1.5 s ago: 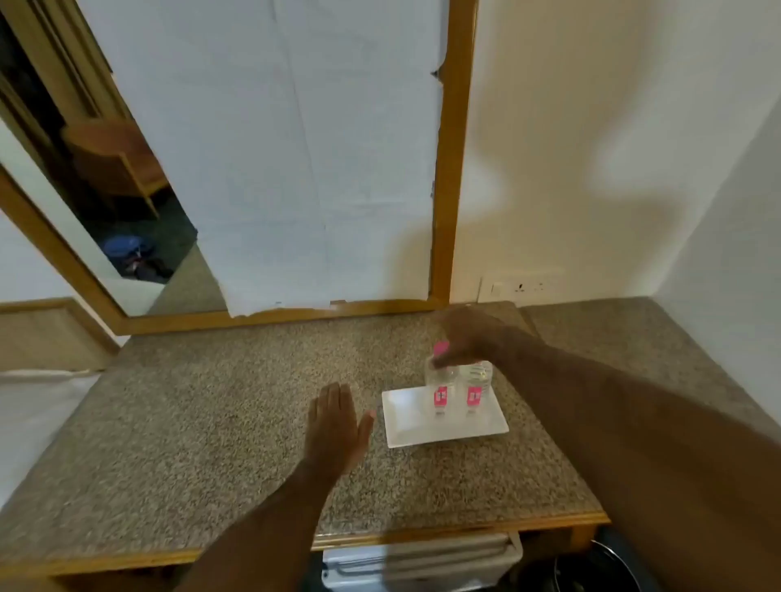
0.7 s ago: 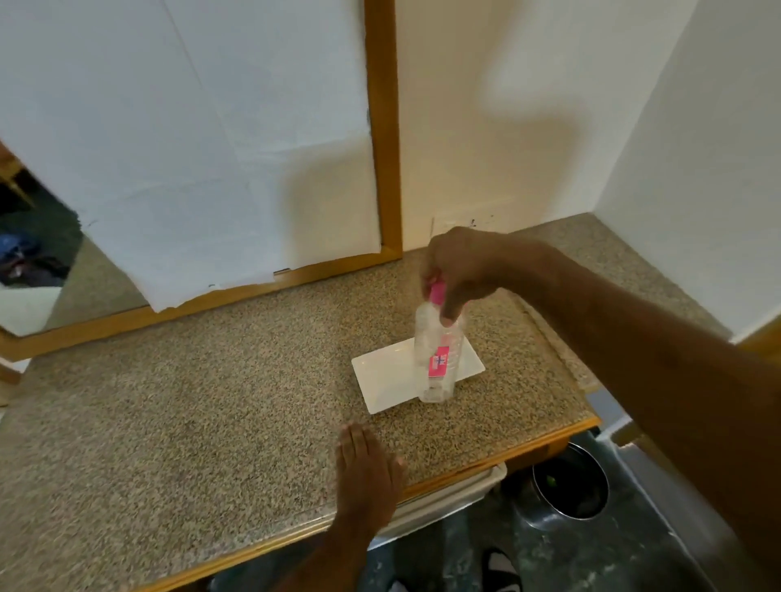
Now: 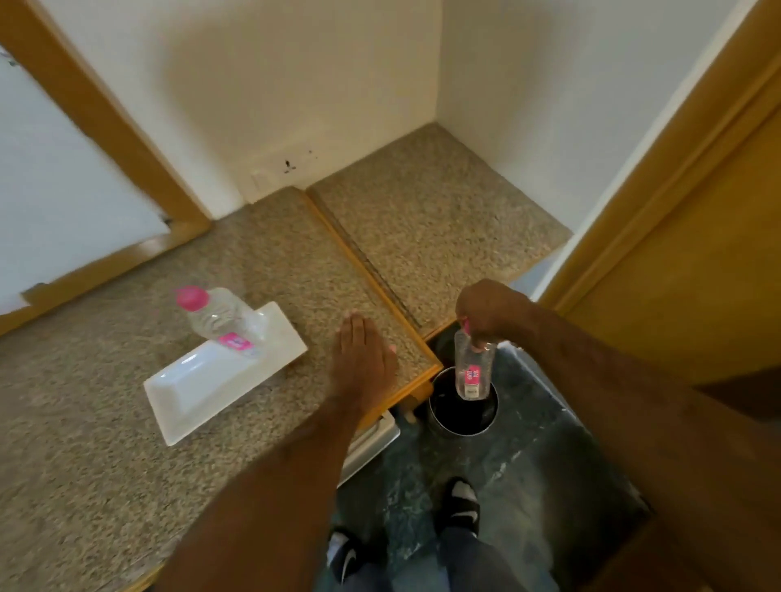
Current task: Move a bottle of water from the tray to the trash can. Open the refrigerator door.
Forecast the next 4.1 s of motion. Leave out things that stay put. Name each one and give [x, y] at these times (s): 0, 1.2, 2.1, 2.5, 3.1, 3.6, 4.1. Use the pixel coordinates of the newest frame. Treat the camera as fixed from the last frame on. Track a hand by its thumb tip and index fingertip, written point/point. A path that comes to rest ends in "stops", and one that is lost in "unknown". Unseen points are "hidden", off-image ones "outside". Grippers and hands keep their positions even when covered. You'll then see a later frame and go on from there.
clear water bottle with pink cap: [472, 364] [475, 397] [464, 405] stops
white mini refrigerator door: [370, 448] [370, 448] [370, 448] [354, 442] [347, 446] [344, 450] [343, 456]
left hand: [388, 351]/[364, 323] [389, 343]/[367, 316] [251, 562]/[233, 534] [268, 543]/[246, 522] [254, 552]/[245, 521] [252, 552]/[245, 522] [258, 562]/[250, 529]
right hand: [477, 343]/[478, 330] [464, 410]/[460, 405] [296, 515]/[297, 499] [288, 511]/[292, 493] [288, 512]/[294, 491] [290, 512]/[295, 493] [294, 519]/[293, 496]

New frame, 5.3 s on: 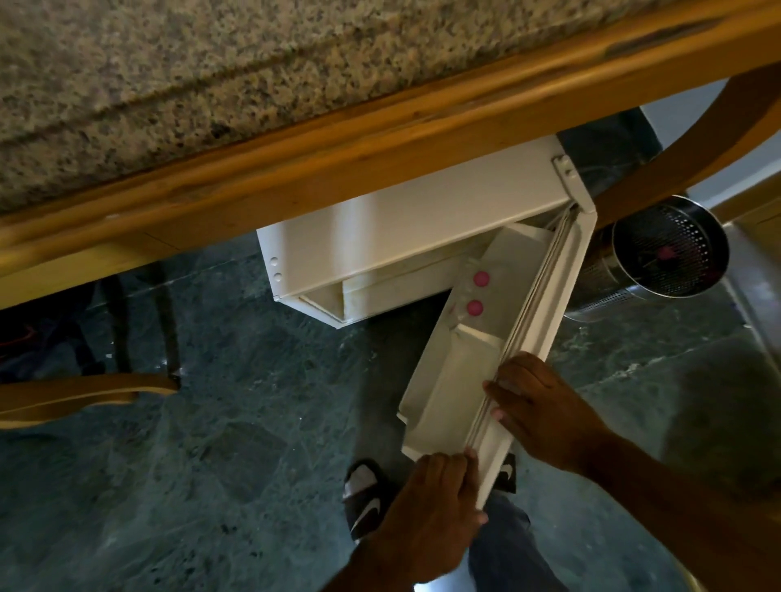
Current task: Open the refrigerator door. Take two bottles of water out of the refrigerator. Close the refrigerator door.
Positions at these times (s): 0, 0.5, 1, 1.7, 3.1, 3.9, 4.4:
white mini refrigerator door: [506, 348] [555, 373] [613, 378] [602, 366] [602, 366] [505, 356] [464, 314]
clear water bottle with pink cap: [477, 281] [477, 281] [503, 296] [530, 311] outside [460, 492] [273, 475]
clear water bottle with pink cap: [470, 309] [470, 309] [470, 309] hidden [716, 409] [543, 419] [463, 384]
left hand: [486, 527]/[466, 455] [461, 379]/[464, 376] [507, 322]/[531, 308] [499, 318]/[507, 314] [607, 503]/[601, 488] [417, 462]/[414, 447] [294, 441]/[277, 420]
right hand: [494, 408]/[493, 383] [563, 405]/[569, 398] [567, 395]/[605, 376] [513, 334]/[524, 330] [734, 422]/[703, 388] [546, 427]/[528, 368] [460, 377]/[465, 346]

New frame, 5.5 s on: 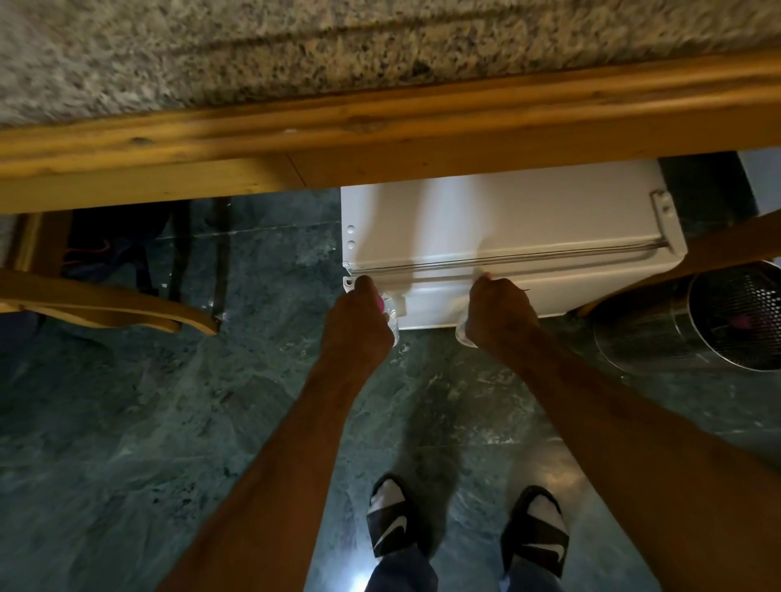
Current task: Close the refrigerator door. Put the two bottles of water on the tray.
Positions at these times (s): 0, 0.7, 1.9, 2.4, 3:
white mini refrigerator door: [506, 284] [546, 270] stops
clear water bottle with pink cap: [386, 315] [476, 273] hidden hidden hidden
clear water bottle with pink cap: [466, 328] [640, 288] hidden hidden hidden
left hand: [383, 309]/[373, 293] [480, 160]/[467, 129] unknown
right hand: [468, 313]/[479, 293] [643, 170]/[605, 174] unknown

